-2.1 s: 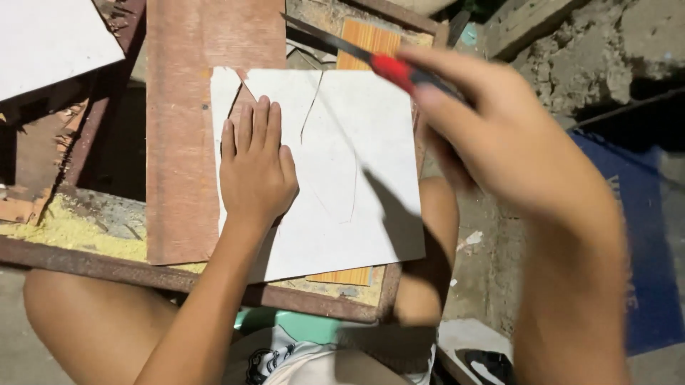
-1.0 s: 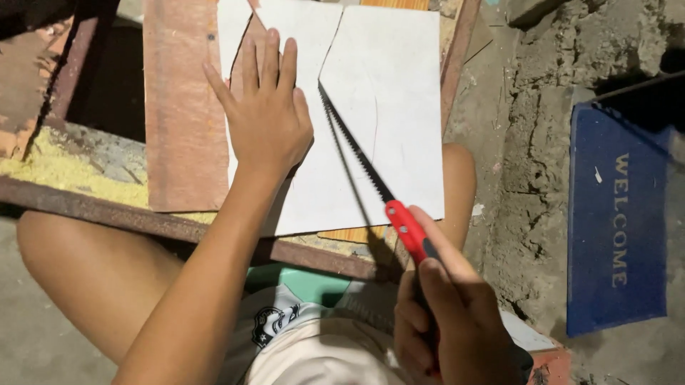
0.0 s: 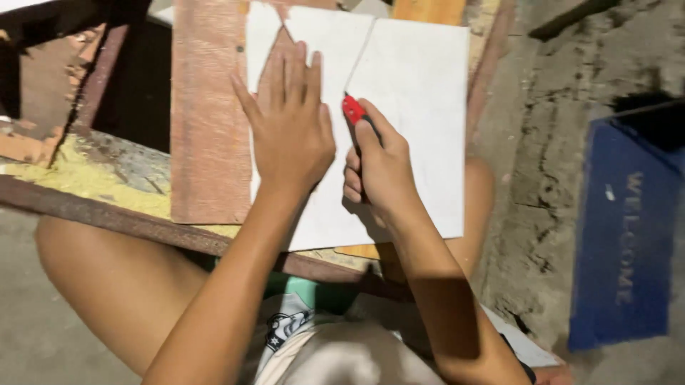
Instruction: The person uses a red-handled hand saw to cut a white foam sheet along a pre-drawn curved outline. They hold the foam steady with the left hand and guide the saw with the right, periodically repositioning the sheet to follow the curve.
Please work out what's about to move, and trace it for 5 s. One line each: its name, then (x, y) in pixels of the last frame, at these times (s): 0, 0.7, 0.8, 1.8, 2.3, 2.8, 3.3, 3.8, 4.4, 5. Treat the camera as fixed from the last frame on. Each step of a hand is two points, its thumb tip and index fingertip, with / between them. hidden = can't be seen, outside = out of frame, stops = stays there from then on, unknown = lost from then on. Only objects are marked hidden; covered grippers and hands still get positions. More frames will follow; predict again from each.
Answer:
red-handled hand saw: (352, 108) outside outside (442, 235) (439, 225) (443, 230) (403, 174) (348, 105) outside (460, 241)
white foam sheet with leaf-shaped cutout: (353, 134) (368, 164) (360, 144) (344, 104) (346, 99) (352, 105) (351, 105) (352, 110) (369, 98) (357, 105)
left hand: (324, 103)/(316, 50) (348, 170)/(334, 174) (338, 152)/(326, 161) (325, 125)/(311, 80) (325, 127)/(313, 80) (324, 124)/(322, 80) (328, 123)/(325, 79) (337, 142)/(314, 93) (353, 142)/(333, 119) (322, 129)/(328, 84)
right hand: (359, 121)/(358, 95) outside outside (478, 284)/(445, 218) (478, 279)/(452, 209) (479, 281)/(456, 217) (423, 206)/(413, 163) (362, 125)/(360, 101) (664, 223)/(654, 166) (495, 289)/(469, 222)

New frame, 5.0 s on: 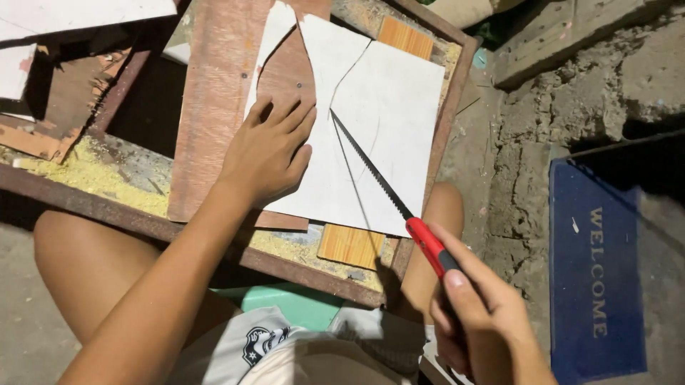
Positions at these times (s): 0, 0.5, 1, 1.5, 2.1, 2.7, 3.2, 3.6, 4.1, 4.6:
red-handled hand saw: (421, 232) (409, 203) (397, 191) (369, 163) (351, 135) (391, 193) (432, 250) (438, 241) (438, 234) (409, 208)
white foam sheet with leaf-shaped cutout: (338, 126) (339, 123) (336, 134) (334, 129) (352, 128) (352, 180) (331, 126) (327, 127) (329, 129) (333, 130)
left hand: (308, 145)/(314, 108) (313, 145)/(318, 109) (311, 148)/(315, 109) (308, 147)/(314, 110) (337, 156)/(318, 110) (334, 204)/(310, 207) (314, 149)/(300, 103) (316, 147)/(302, 105) (318, 147)/(305, 105) (321, 146)/(312, 103)
right hand: (448, 267)/(430, 219) (437, 230)/(417, 191) (420, 215)/(404, 177) (379, 181)/(373, 152) (363, 145)/(354, 131) outside (474, 290)/(454, 235) (475, 277)/(447, 226) (475, 267)/(448, 220) (431, 228)/(407, 197)

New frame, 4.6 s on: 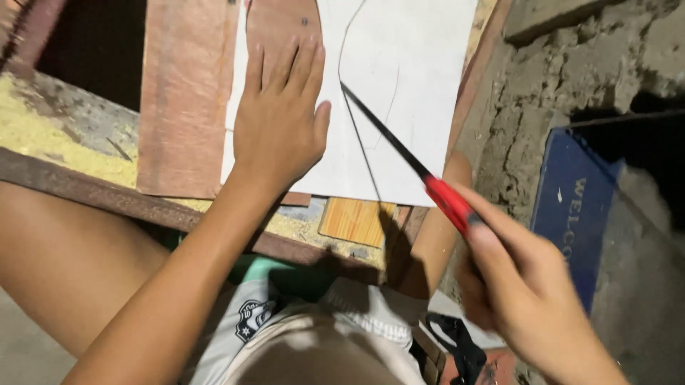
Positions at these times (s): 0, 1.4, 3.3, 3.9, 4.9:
red-handled hand saw: (443, 195) (487, 174) hidden (355, 116) (500, 241)
white foam sheet with leaf-shaped cutout: (345, 83) (495, 131) (352, 69) (345, 87) (538, 171)
left hand: (328, 103)/(321, 45) (427, 189)/(387, 167) (321, 100)/(325, 52) (318, 102)/(319, 56) (445, 193)/(420, 196)
right hand: (472, 225)/(438, 179) (546, 224)/(497, 169) unknown

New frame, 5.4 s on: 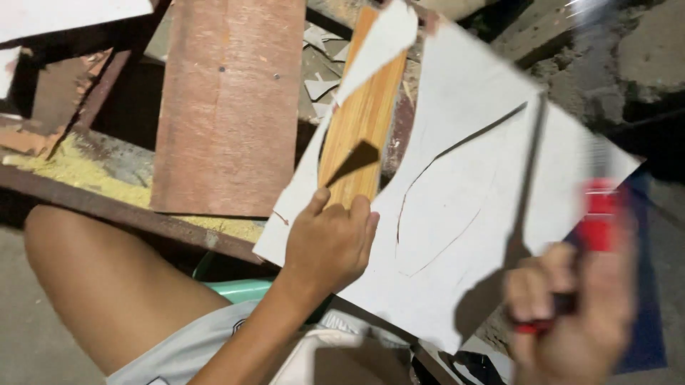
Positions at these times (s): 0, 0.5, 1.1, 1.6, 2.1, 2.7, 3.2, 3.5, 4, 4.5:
red-handled hand saw: (600, 205) (423, 243) (409, 253) (393, 232) (353, 208) (313, 143) (397, 221) (454, 252) (540, 218) (437, 270)
white foam sheet with leaf-shaped cutout: (433, 187) (305, 98) (305, 110) (301, 131) (300, 149) (306, 106) (410, 162) (469, 177) (321, 106) (305, 113)
left hand: (373, 215)/(359, 220) (281, 108)/(272, 120) (282, 124)/(273, 83) (286, 120)/(272, 85) (273, 123)/(271, 134) (296, 133)/(279, 90) (359, 171)/(354, 178) (401, 192)/(390, 203) (292, 118)/(292, 138) (294, 137)/(274, 96)
right hand: (594, 262)/(564, 229) (434, 281)/(449, 229) (346, 340)/(376, 250) (413, 271)/(408, 226) (361, 239)/(357, 203) (315, 155)/(320, 136) (403, 254)/(410, 217) (460, 286)/(467, 244) (563, 266)/(562, 220) (479, 284)/(461, 245)

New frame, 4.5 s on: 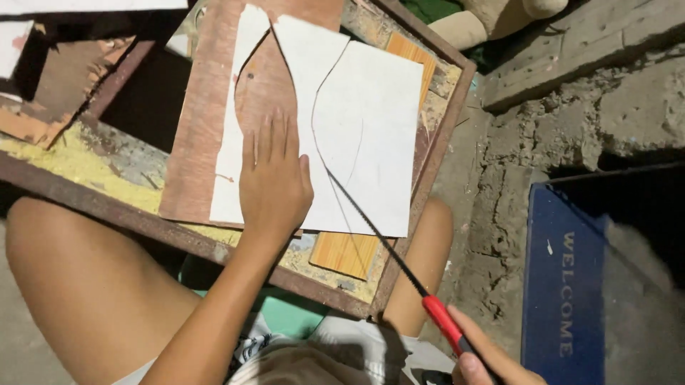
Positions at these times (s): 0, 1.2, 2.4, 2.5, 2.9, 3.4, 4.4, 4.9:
red-handled hand saw: (437, 310) (395, 285) (340, 192) (342, 198) (392, 243) (401, 265) outside (529, 251)
white foam sheet with leaf-shaped cutout: (319, 135) (308, 179) (318, 146) (318, 145) (401, 175) (398, 204) (395, 160) (306, 185)
left hand: (305, 157)/(290, 114) (299, 159)/(288, 128) (305, 166)/(294, 133) (318, 166)/(303, 143) (338, 177)/(333, 190) (340, 210)/(347, 217) (334, 165)/(340, 166) (279, 186)/(268, 198)
right hand: (477, 330)/(462, 287) (398, 312)/(380, 273) (351, 212)/(349, 188) (346, 229)/(351, 195) (395, 287)/(399, 244) (410, 297)/(406, 262) outside (529, 290)/(546, 256)

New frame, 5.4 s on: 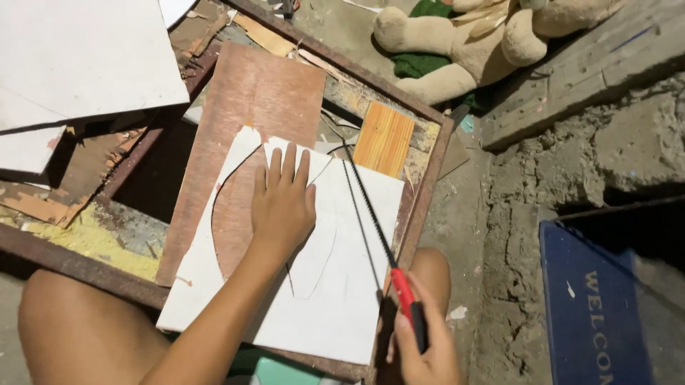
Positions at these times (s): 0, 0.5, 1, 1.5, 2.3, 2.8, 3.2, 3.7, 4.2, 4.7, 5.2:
red-handled hand saw: (400, 283) (383, 263) (380, 274) (390, 274) (375, 281) (367, 279) (367, 277) (370, 284) (371, 277) stops
white foam sheet with leaf-shaped cutout: (293, 248) (296, 248) (298, 248) (291, 240) (290, 242) (296, 235) (295, 236) (300, 238) stops
left hand: (314, 188)/(308, 153) (312, 156)/(307, 153) (324, 159)/(308, 153) (338, 166)/(338, 147) (326, 179)/(327, 149) stops
right hand: (400, 317)/(406, 274) (385, 293)/(385, 256) (384, 300)/(384, 262) (391, 299)/(392, 263) (378, 307)/(379, 275) (368, 307)/(370, 270) (369, 303)/(371, 269) (373, 313)/(372, 278) (373, 306)/(375, 279) stops

